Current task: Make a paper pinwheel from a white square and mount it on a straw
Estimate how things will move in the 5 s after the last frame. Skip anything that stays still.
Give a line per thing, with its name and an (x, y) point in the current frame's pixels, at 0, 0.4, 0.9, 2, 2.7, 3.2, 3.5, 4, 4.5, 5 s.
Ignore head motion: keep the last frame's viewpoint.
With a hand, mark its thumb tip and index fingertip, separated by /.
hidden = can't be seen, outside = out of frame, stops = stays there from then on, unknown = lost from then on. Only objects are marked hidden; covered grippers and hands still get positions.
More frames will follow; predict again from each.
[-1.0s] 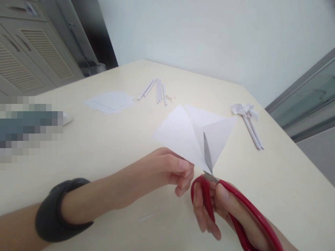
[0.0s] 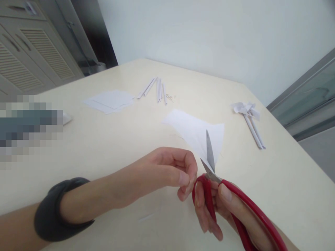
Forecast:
red-handled scissors: (220, 185) (220, 185) (220, 185) (219, 185) (220, 186) (214, 189) stops
white paper square with diagonal slits: (199, 134) (199, 134) (199, 134) (198, 135) (200, 133) (192, 139) (193, 139) (189, 136) (190, 134) (191, 134)
left hand: (195, 183)/(189, 186) (202, 176)/(195, 182) (198, 176)/(191, 181) (191, 176)/(183, 168) (180, 174)/(177, 169) (199, 168)/(193, 178) (193, 160)/(181, 179) (193, 160)/(176, 175) (193, 162)/(176, 178) (194, 158)/(172, 178)
right hand: (212, 181)/(197, 219) (196, 198)/(183, 186) (217, 181)/(207, 227) (212, 182)/(203, 213) (210, 183)/(207, 217) (203, 191)/(204, 218) (202, 189)/(206, 217) (205, 188)/(203, 216) (212, 180)/(200, 224) (212, 185)/(206, 231)

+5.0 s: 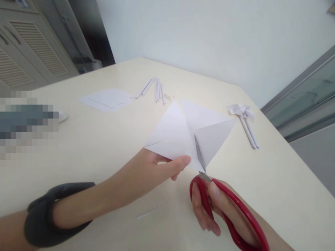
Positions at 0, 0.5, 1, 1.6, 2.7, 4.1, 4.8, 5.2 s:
white paper square with diagonal slits: (189, 133) (189, 133) (191, 138) (191, 139) (192, 141) hidden (189, 149) (190, 148)
left hand: (192, 157)/(171, 176) (191, 156)/(170, 177) (191, 162)/(169, 182) (192, 163)/(169, 183) (193, 166)/(169, 186) unknown
right hand: (209, 182)/(202, 225) (205, 185)/(201, 221) (208, 181)/(202, 219) (205, 180)/(202, 220) (210, 179)/(209, 225) (208, 184)/(203, 225) (213, 178)/(183, 207) (210, 179)/(184, 203)

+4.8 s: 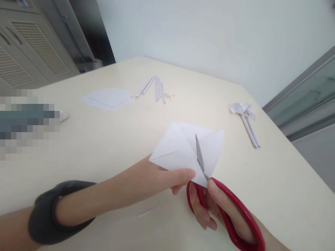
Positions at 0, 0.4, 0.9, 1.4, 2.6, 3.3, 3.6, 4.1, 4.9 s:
red-handled scissors: (211, 183) (211, 183) (211, 186) (211, 185) (212, 184) (213, 180) (207, 182) (206, 171) (202, 173)
white paper square with diagonal slits: (189, 149) (191, 147) (195, 146) (193, 145) (194, 144) (194, 142) (189, 146) (169, 116) (190, 145)
left hand: (195, 170)/(172, 191) (196, 170)/(172, 193) (191, 160)/(174, 183) (189, 152)/(173, 171) (191, 150)/(170, 165) (176, 140)/(186, 138) (189, 149)/(193, 147) (169, 119)/(174, 112) (187, 147)/(189, 141)
right hand: (213, 177)/(184, 206) (210, 178)/(184, 202) (200, 183)/(207, 214) (200, 186)/(209, 216) (204, 187)/(217, 230) (199, 178)/(206, 203) (193, 184)/(214, 202) (200, 175)/(210, 181) (207, 176)/(202, 170)

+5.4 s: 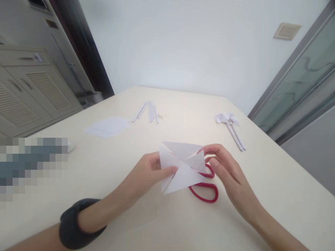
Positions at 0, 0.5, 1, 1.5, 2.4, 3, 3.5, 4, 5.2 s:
white paper square with diagonal slits: (182, 165) (185, 185) (182, 202) (178, 211) (179, 210) (182, 216) (175, 203) (179, 206) (176, 215)
left hand: (180, 167)/(181, 159) (181, 161)/(182, 155) (183, 178)/(188, 179) (181, 180)/(181, 194) (183, 180)/(187, 190) (184, 182)/(186, 195) (184, 177)/(186, 181) (185, 181)/(187, 189) (182, 190)/(184, 196)
right hand: (210, 159)/(203, 157) (201, 165)/(199, 170) (193, 178)/(192, 181) (190, 186)/(186, 179) (193, 182)/(188, 180) (194, 183)/(187, 182) (197, 186)/(182, 172) (192, 181)/(187, 180) (190, 187)/(189, 192)

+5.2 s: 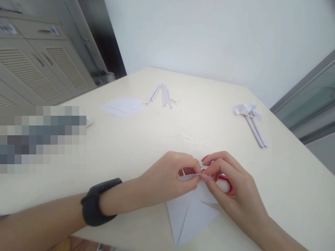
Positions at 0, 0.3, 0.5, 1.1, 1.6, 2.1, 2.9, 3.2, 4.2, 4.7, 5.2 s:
white paper square with diagonal slits: (193, 200) (190, 201) (192, 198) (185, 200) (184, 199) (187, 191) (185, 197) (186, 195) (191, 196) (189, 197) (186, 195)
left hand: (198, 177)/(200, 183) (200, 177)/(201, 184) (203, 175)/(201, 183) (198, 179)/(198, 186) (202, 174)/(199, 182) (199, 167)/(199, 179) (198, 171)/(195, 184) (198, 171)/(196, 185) (204, 173)/(198, 185) (198, 169)/(194, 184) (198, 170)/(195, 186)
right hand: (208, 176)/(208, 180) (208, 177)/(207, 180) (208, 175)/(207, 180) (206, 178)/(203, 181) (206, 174)/(205, 181) (209, 170)/(206, 176) (202, 177)/(204, 179) (204, 175)/(205, 180) (208, 171)/(209, 183) (200, 178)/(205, 176) (201, 175)/(206, 179)

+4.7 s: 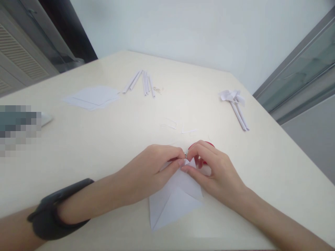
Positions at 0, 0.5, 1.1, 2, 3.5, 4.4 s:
left hand: (183, 159)/(179, 174) (183, 160)/(180, 176) (183, 159)/(181, 173) (184, 163)/(181, 174) (186, 165)/(182, 174) (185, 162)/(181, 173)
right hand: (185, 167)/(190, 165) (187, 165)/(192, 168) (186, 163)/(193, 170) (191, 162)/(193, 173) (192, 157)/(193, 168) (186, 161)/(197, 169)

